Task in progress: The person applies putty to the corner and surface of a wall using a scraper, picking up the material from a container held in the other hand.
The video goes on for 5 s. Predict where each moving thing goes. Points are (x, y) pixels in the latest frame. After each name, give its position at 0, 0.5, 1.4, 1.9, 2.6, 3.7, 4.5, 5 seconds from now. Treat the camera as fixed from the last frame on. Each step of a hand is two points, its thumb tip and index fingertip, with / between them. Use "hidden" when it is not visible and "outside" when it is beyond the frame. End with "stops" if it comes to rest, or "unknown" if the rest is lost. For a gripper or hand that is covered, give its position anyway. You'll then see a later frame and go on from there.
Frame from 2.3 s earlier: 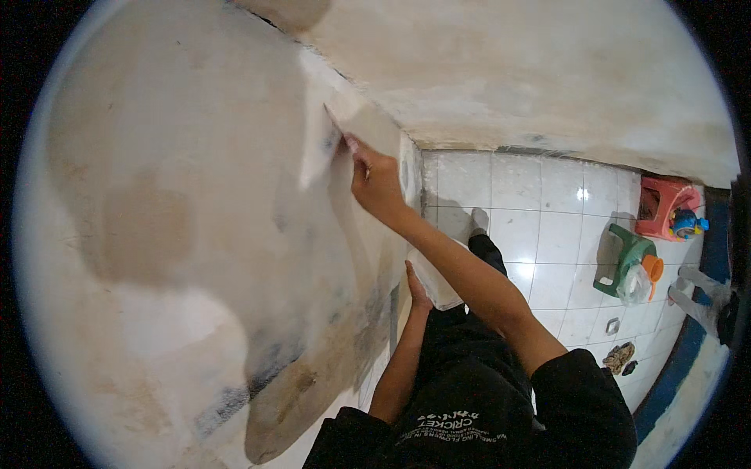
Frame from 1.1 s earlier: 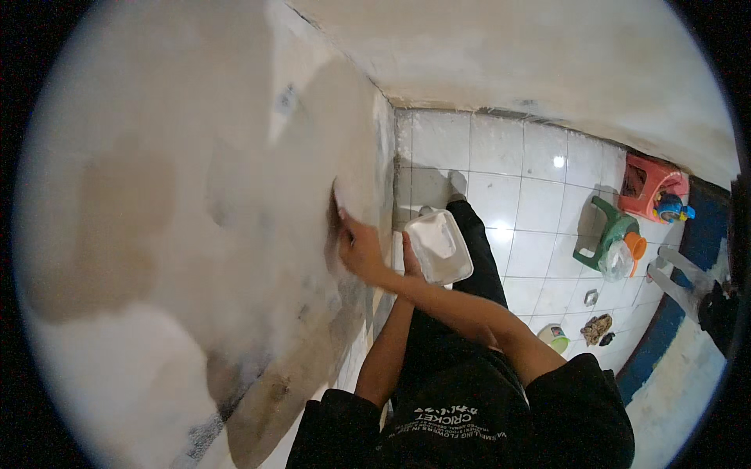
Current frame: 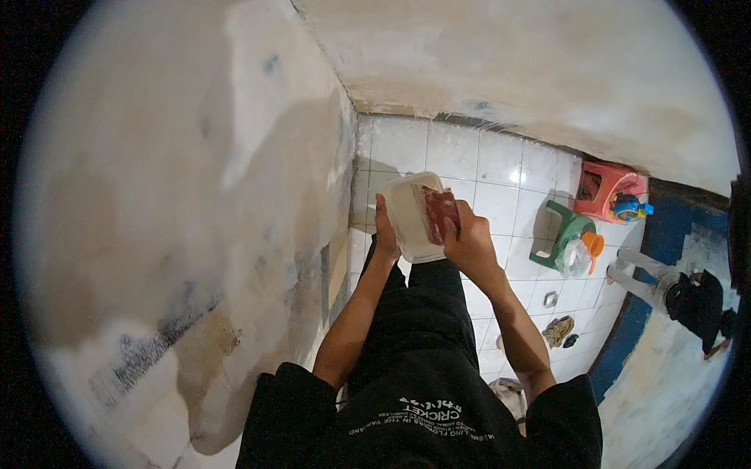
red plastic putty scraper: (440, 215) (437, 225) (428, 227) (340, 206) (309, 217) (307, 225) (287, 247) (328, 264)
clear plastic container of white putty: (417, 217) (434, 221) (408, 233) (410, 239) (411, 252) (419, 251) (431, 255) (423, 248)
left hand: (375, 195)/(409, 186) (388, 206)/(421, 196) (367, 233)/(389, 213) (371, 232)/(391, 219) (377, 238)/(397, 233) (390, 232)/(410, 231) (403, 234)/(422, 235) (391, 231)/(410, 226)
right hand: (450, 219)/(451, 208) (448, 228)/(447, 219) (436, 228)/(432, 217) (339, 208)/(338, 200) (314, 230)/(312, 226) (311, 244)/(310, 226) (299, 276)/(301, 250) (343, 277)/(337, 255)

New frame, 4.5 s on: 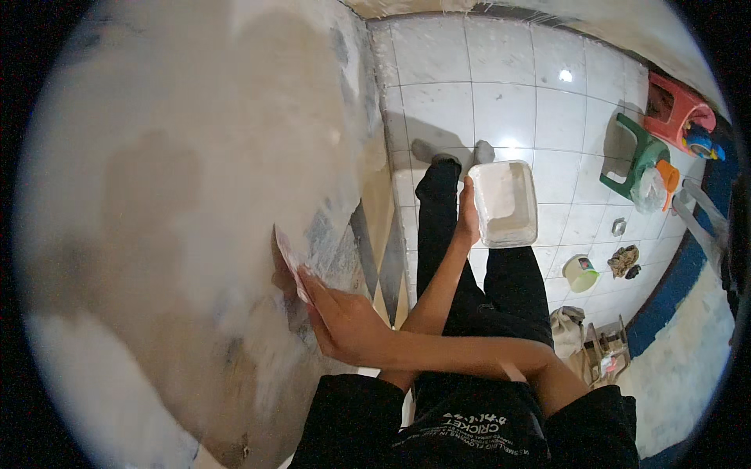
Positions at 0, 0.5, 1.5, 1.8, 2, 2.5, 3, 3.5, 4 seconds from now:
red plastic putty scraper: (290, 260) (355, 288) (525, 197) (390, 155) (287, 162) (333, 139) (305, 145) (340, 129) (342, 213)
clear plastic container of white putty: (503, 204) (492, 196) (485, 179) (479, 166) (461, 179) (463, 191) (452, 191) (469, 191) (463, 197)
left hand: (463, 178)/(487, 173) (446, 178)/(471, 164) (421, 169)/(454, 148) (411, 168)/(433, 143) (408, 169)/(433, 151) (411, 176)/(433, 167) (406, 175)/(430, 165) (415, 176)/(438, 169) (418, 183)/(443, 173)
right hand: (320, 298)/(312, 261) (384, 301)/(367, 271) (542, 193)/(532, 178) (399, 166)/(393, 147) (305, 202)/(298, 186) (343, 140)/(341, 142) (324, 171)/(316, 154) (340, 164)/(329, 140) (361, 227)/(347, 210)

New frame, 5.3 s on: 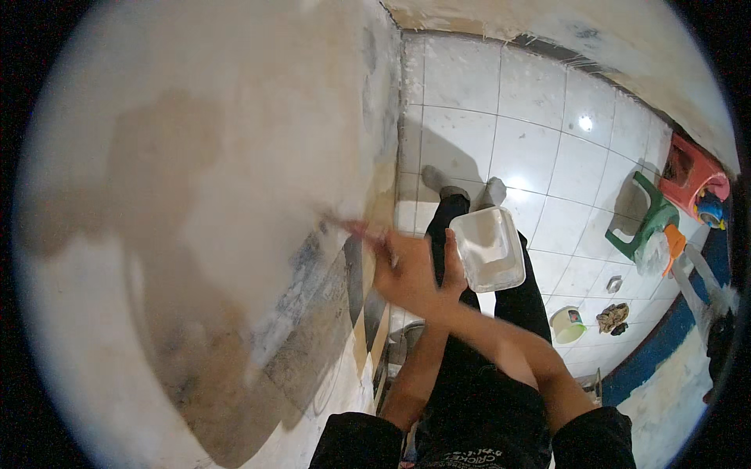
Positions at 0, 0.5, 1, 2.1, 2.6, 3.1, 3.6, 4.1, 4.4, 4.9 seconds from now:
red plastic putty scraper: (350, 226) (336, 117) (407, 101) (301, 285) (325, 231) (371, 200) (313, 283) (306, 322) (323, 237) (368, 195)
left hand: (449, 230)/(471, 227) (439, 228)/(456, 224) (444, 228)/(461, 219) (451, 230)/(476, 224) (450, 227)/(475, 222) (457, 228)/(481, 225) (461, 231)/(484, 223) (460, 233)/(483, 227) (461, 232)/(485, 224) (456, 236)/(481, 233)
right hand: (381, 233)/(364, 210) (373, 154)/(357, 127) (414, 118)/(408, 101) (335, 328)/(323, 296) (328, 278)/(327, 244) (375, 216)/(373, 204) (334, 320)/(324, 288) (333, 352)/(317, 323) (340, 297)/(333, 261) (374, 224)/(372, 207)

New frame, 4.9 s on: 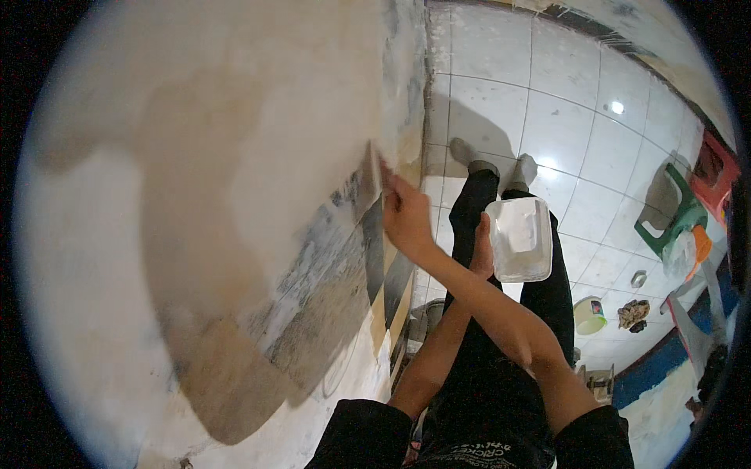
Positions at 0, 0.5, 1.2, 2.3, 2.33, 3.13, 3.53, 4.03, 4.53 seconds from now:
red plastic putty scraper: (379, 171) (399, 172) (364, 129) (601, 127) (602, 120) (596, 90) (613, 75) (619, 80) (591, 73)
clear plastic container of white putty: (520, 239) (507, 237) (505, 225) (545, 130) (546, 125) (562, 108) (574, 105) (575, 103) (583, 93)
left hand: (477, 214)/(504, 211) (467, 215)/(487, 213) (464, 199)/(486, 200) (481, 109)/(515, 94) (483, 105)/(516, 90) (500, 99)/(528, 81) (509, 98)/(541, 84) (510, 96)/(542, 76) (510, 73)/(549, 59)
right hand: (386, 203)/(383, 184) (404, 190)/(400, 177) (374, 155)/(369, 139) (613, 157)/(616, 133) (614, 149)/(616, 125) (613, 116)/(616, 65) (624, 97)/(634, 49) (630, 98)/(640, 41) (624, 104)/(610, 45)

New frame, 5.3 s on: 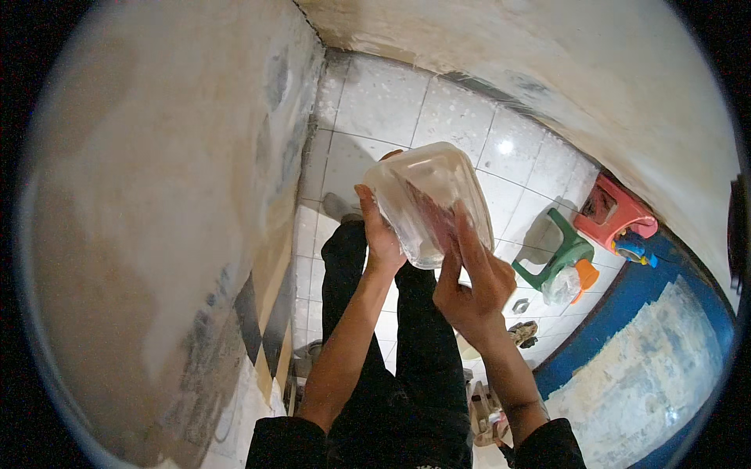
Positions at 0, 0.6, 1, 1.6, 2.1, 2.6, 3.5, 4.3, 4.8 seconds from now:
red plastic putty scraper: (437, 219) (453, 196) (442, 212) (456, 210) (439, 211) (297, 201) (231, 236) (265, 205) (291, 159)
clear plastic container of white putty: (428, 204) (439, 197) (437, 198) (416, 207) (386, 201) (382, 203) (401, 251) (408, 260) (401, 260)
left hand: (353, 186)/(399, 158) (355, 200)/(399, 169) (359, 192)/(404, 167) (349, 197)/(383, 173) (325, 187)/(360, 166) (335, 186)/(365, 180) (368, 223)/(392, 220) (370, 232)/(386, 230) (366, 236)/(382, 233)
right hand: (453, 252)/(456, 208) (460, 236)/(452, 205) (463, 234)/(462, 197) (474, 213)/(480, 192) (457, 220)/(461, 200) (289, 220)/(290, 202) (254, 271)/(253, 237) (263, 236)/(262, 219) (289, 176)/(289, 158)

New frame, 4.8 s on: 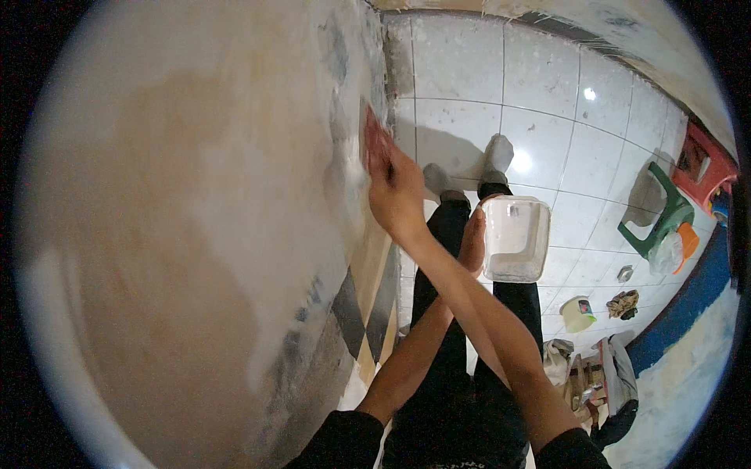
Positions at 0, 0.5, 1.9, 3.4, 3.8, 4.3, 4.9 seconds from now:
red plastic putty scraper: (374, 140) (380, 123) (355, 270) (317, 334) (335, 264) (356, 296) (326, 295)
clear plastic container of white putty: (514, 238) (514, 239) (508, 248) (501, 254) (504, 257) (505, 263) (512, 265)
left hand: (474, 214)/(490, 207) (472, 215)/(490, 208) (477, 221)/(496, 210) (473, 225)/(493, 217) (472, 229)/(490, 222) (473, 232)/(494, 226) (478, 238)/(500, 230)
right hand: (376, 161)/(372, 139) (375, 151)/(368, 127) (368, 282)/(363, 257) (350, 369)/(332, 337) (346, 310)/(343, 275) (352, 349)/(347, 307) (340, 348)/(329, 312)

